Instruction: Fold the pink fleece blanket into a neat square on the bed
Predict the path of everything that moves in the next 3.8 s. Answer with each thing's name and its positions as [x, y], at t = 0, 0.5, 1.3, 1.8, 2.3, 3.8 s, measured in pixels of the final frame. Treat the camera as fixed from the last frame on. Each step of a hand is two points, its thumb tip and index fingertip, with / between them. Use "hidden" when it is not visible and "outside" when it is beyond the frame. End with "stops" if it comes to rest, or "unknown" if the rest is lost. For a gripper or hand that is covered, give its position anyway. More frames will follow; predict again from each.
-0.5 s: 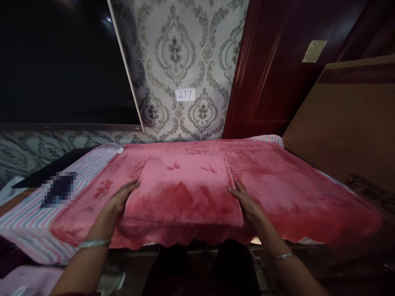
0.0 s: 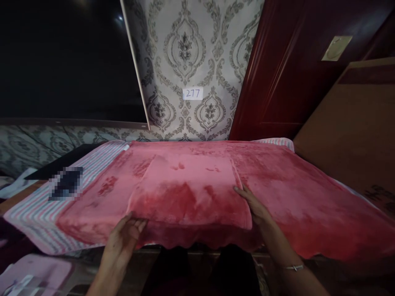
pink fleece blanket: [188, 192] [193, 207] [187, 206] [189, 205] [196, 182] [199, 182]
left hand: [135, 214]/[132, 213] [170, 213]/[164, 205] [169, 218]/[166, 210] [167, 216]/[163, 210] unknown

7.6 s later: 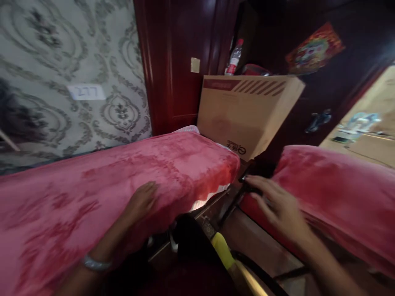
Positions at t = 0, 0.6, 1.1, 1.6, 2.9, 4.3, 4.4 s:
pink fleece blanket: [111, 189] [111, 189] [111, 189] [111, 189] [100, 193] [95, 184] [94, 184]
left hand: [153, 197]/[159, 188] [48, 259]/[42, 247] [51, 266]/[45, 251] [44, 269]/[43, 254] outside/[2, 233] outside outside
right hand: [255, 193]/[245, 179] [173, 183]/[172, 175] [175, 187]/[175, 178] unknown

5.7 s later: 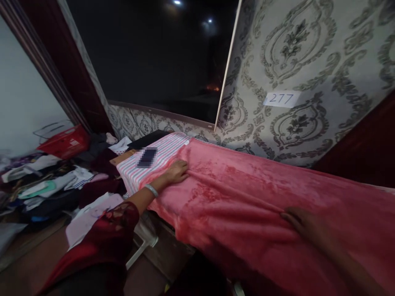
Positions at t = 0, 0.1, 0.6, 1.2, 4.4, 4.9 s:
pink fleece blanket: [262, 210] [263, 211] [261, 208] [260, 207] [275, 207] [273, 201]
left hand: [189, 174]/[187, 173] [182, 167]/[181, 166] [166, 156]/[167, 152] [181, 171]/[183, 168] unknown

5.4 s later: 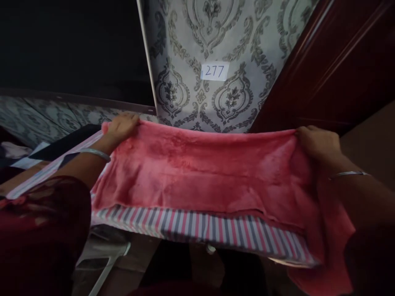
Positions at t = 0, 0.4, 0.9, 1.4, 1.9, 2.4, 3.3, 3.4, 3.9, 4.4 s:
pink fleece blanket: [216, 173] [218, 180] [211, 180] [210, 179] [214, 178] [216, 179] [216, 179] [216, 180] [222, 180] [216, 192]
left hand: [136, 125]/[136, 122] [147, 133]/[149, 134] [128, 149]/[124, 152] [113, 178]/[105, 184] [107, 162]/[104, 166] [119, 161]/[113, 164] [114, 169]/[112, 172] [115, 174]/[107, 178] [108, 170]/[102, 171] [86, 188]/[77, 190]
right hand: [297, 133]/[298, 134] [272, 141]/[272, 144] unknown

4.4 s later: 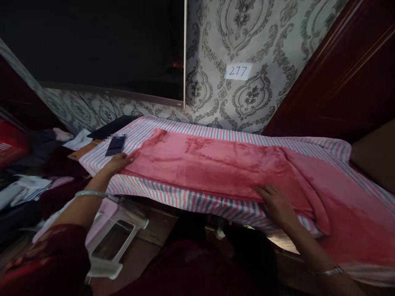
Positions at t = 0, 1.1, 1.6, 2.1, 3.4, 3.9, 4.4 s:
pink fleece blanket: [235, 169] [224, 171] [222, 171] hidden [226, 161] [206, 151] [219, 154]
left hand: [133, 158]/[127, 158] [151, 138]/[147, 141] [156, 127]/[154, 132] unknown
right hand: [267, 199]/[252, 187] [248, 152]/[247, 155] [249, 152]/[248, 150] unknown

